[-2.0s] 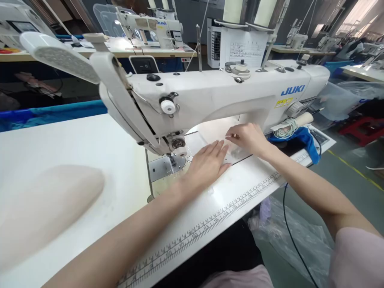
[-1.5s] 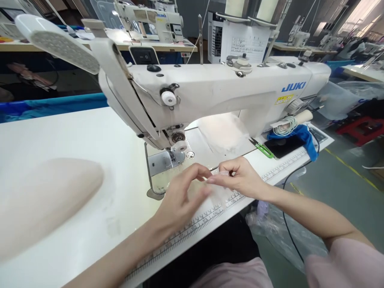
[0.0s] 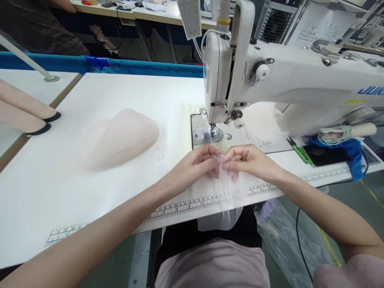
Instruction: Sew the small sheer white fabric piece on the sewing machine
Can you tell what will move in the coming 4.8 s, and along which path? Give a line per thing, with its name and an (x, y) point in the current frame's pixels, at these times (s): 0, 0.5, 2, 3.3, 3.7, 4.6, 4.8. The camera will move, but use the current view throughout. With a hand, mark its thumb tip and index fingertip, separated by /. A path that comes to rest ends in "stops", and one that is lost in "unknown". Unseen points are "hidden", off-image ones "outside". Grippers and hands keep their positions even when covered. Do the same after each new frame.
small sheer white fabric piece: (220, 190) (217, 171) (212, 167) (217, 172) (212, 157) (212, 152) (215, 152)
left hand: (222, 163)/(222, 160) (217, 152)/(214, 152) (213, 153)/(213, 155) (214, 158)/(216, 161) (206, 158)/(205, 150) (216, 160)/(217, 150) (216, 159)/(219, 149)
right hand: (222, 169)/(224, 168) (222, 153)/(224, 155) (220, 157)/(221, 154) (225, 165)/(226, 168) (214, 149)/(215, 153) (239, 135)/(234, 136) (225, 141)/(217, 133)

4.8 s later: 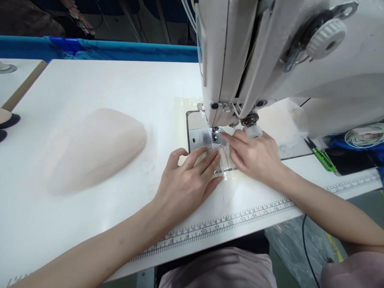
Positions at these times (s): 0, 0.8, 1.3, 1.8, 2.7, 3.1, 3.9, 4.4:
small sheer white fabric piece: (218, 163) (216, 157) (216, 160) (218, 155) (219, 152) (218, 152) (220, 161) (217, 153)
left hand: (220, 172)/(223, 159) (220, 177)/(221, 163) (219, 170)/(220, 156) (220, 168)/(220, 150) (220, 166)/(219, 149) (220, 164)/(221, 147) (206, 159)/(217, 161) (223, 153)/(214, 168)
right hand: (231, 148)/(220, 137) (217, 143)/(219, 146) (235, 133)/(236, 135) (225, 152)/(221, 141) (226, 150)/(222, 140) (227, 148)/(223, 139) (233, 167)/(222, 159) (234, 147)/(222, 150)

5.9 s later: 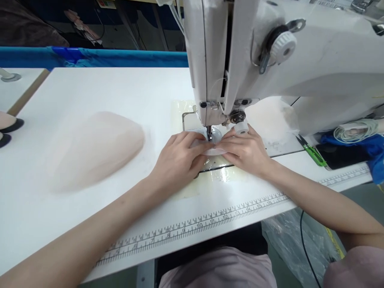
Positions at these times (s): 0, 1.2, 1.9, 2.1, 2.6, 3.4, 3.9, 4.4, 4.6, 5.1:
small sheer white fabric piece: (214, 149) (210, 147) (210, 143) (209, 141) (206, 138) (208, 151) (212, 150) (210, 145) (209, 143) (212, 141)
left hand: (205, 150)/(213, 145) (210, 161)/(215, 149) (209, 158)/(213, 148) (209, 157)/(213, 147) (208, 154)/(213, 144) (201, 151)/(203, 150) (212, 168)/(215, 151) (223, 175)/(216, 149) (222, 174)/(216, 149) (221, 180)/(216, 149)
right hand: (219, 147)/(214, 149) (220, 145)/(216, 148) (221, 149)/(214, 151) (221, 147)/(215, 151) (220, 144)/(214, 147) (228, 147)/(214, 153) (221, 147)/(217, 142) (219, 146)/(214, 137) (220, 146)/(214, 137) (222, 150)/(214, 145)

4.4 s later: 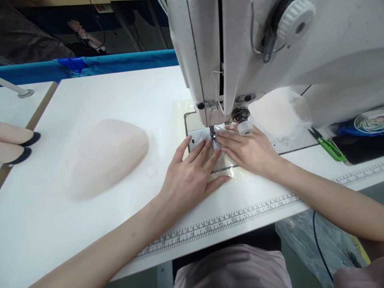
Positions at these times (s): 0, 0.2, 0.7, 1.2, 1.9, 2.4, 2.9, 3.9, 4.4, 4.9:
small sheer white fabric piece: (214, 146) (214, 144) (216, 141) (213, 151) (215, 146) (219, 141) (217, 140) (217, 154) (216, 153) (215, 152)
left hand: (230, 176)/(221, 149) (228, 175)/(221, 149) (228, 182)/(221, 149) (221, 181)/(216, 167) (212, 155)/(213, 147) (209, 145)/(213, 150) (210, 143)/(211, 148) (213, 165)/(220, 154) (213, 165)/(219, 154) (211, 160)/(219, 149)
right hand: (224, 146)/(218, 136) (225, 146)/(218, 137) (228, 151)/(219, 146) (226, 175)/(220, 162) (226, 145)/(219, 145) (223, 139)/(225, 145) (223, 138)/(223, 146) (227, 168)/(231, 173) (227, 166)/(229, 172) (227, 161)/(227, 167)

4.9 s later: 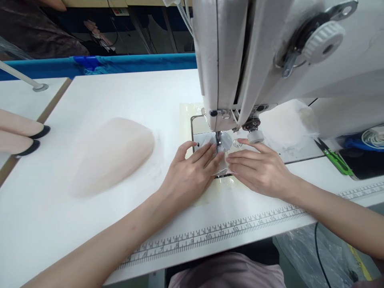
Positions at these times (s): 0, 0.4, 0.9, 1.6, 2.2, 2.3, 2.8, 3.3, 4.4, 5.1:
small sheer white fabric piece: (220, 157) (221, 155) (220, 154) (217, 148) (216, 147) (216, 146) (214, 137) (212, 135) (209, 170) (208, 165)
left hand: (215, 165)/(224, 154) (213, 168)/(224, 158) (212, 170)/(225, 160) (218, 171)/(222, 157) (218, 168)/(220, 153) (218, 166)/(219, 151) (217, 158)/(218, 142) (213, 155)/(211, 139) (209, 155)/(201, 161) (211, 167)/(215, 164)
right hand: (232, 167)/(231, 173) (231, 167)/(228, 170) (231, 165)/(226, 166) (239, 155)/(223, 155) (236, 153)/(226, 154) (236, 152)/(226, 152) (237, 148)/(224, 145) (243, 146)/(230, 141) (227, 172)/(222, 177) (226, 170)/(226, 159)

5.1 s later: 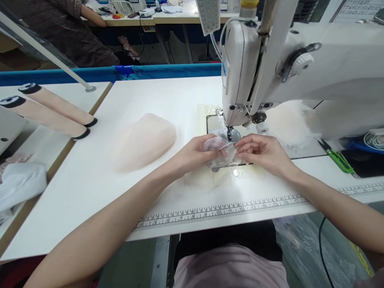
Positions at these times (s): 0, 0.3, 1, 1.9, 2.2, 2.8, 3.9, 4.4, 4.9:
small sheer white fabric piece: (222, 151) (223, 151) (227, 160) (226, 162) (226, 164) (229, 170) (232, 154) (232, 151) (232, 148)
left hand: (225, 152)/(228, 151) (231, 159)/(228, 154) (224, 156)/(232, 155) (228, 155)/(233, 156) (232, 159)/(232, 158) (234, 162)/(238, 162) (230, 160)/(238, 153) (231, 159)/(240, 149) (232, 156)/(238, 144)
right hand: (236, 156)/(237, 148) (236, 157)/(236, 153) (242, 154)/(236, 153) (242, 155)/(236, 157) (242, 156)/(236, 157) (248, 172)/(243, 175) (238, 146)/(237, 151) (246, 149)/(236, 148) (246, 146)/(239, 145)

